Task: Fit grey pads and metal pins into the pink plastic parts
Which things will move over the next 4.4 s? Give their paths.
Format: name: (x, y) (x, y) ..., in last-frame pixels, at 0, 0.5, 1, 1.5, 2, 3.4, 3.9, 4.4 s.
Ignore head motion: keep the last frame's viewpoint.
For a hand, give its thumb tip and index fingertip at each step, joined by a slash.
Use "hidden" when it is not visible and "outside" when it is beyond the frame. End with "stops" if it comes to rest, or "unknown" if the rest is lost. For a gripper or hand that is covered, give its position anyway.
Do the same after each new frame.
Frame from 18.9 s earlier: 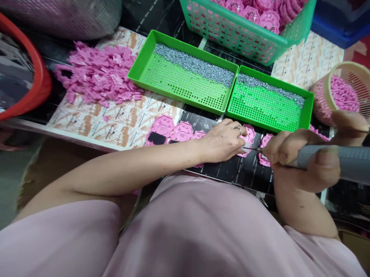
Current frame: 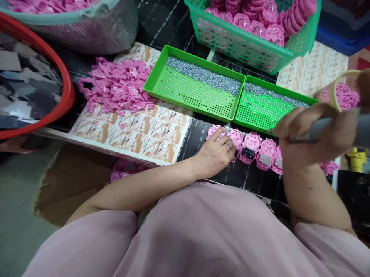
grey electric screwdriver: hidden hidden hidden (303, 170) (306, 169) (319, 165) (318, 136) (318, 117)
left hand: (236, 154)/(233, 149) (233, 155)/(233, 150) (234, 155)/(233, 148) (232, 152)/(230, 150) (229, 154)/(231, 151) (227, 152)/(226, 154) (233, 158)/(236, 152) (233, 160)/(238, 153)

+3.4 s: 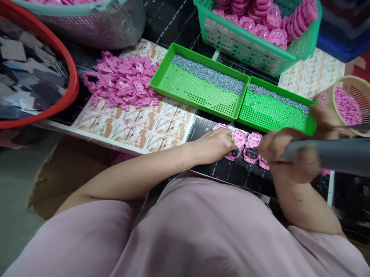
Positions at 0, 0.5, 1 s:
grey electric screwdriver: (327, 155) (324, 131) (322, 115)
left hand: (230, 150)/(228, 152) (236, 155)/(238, 149) (235, 158)/(241, 151)

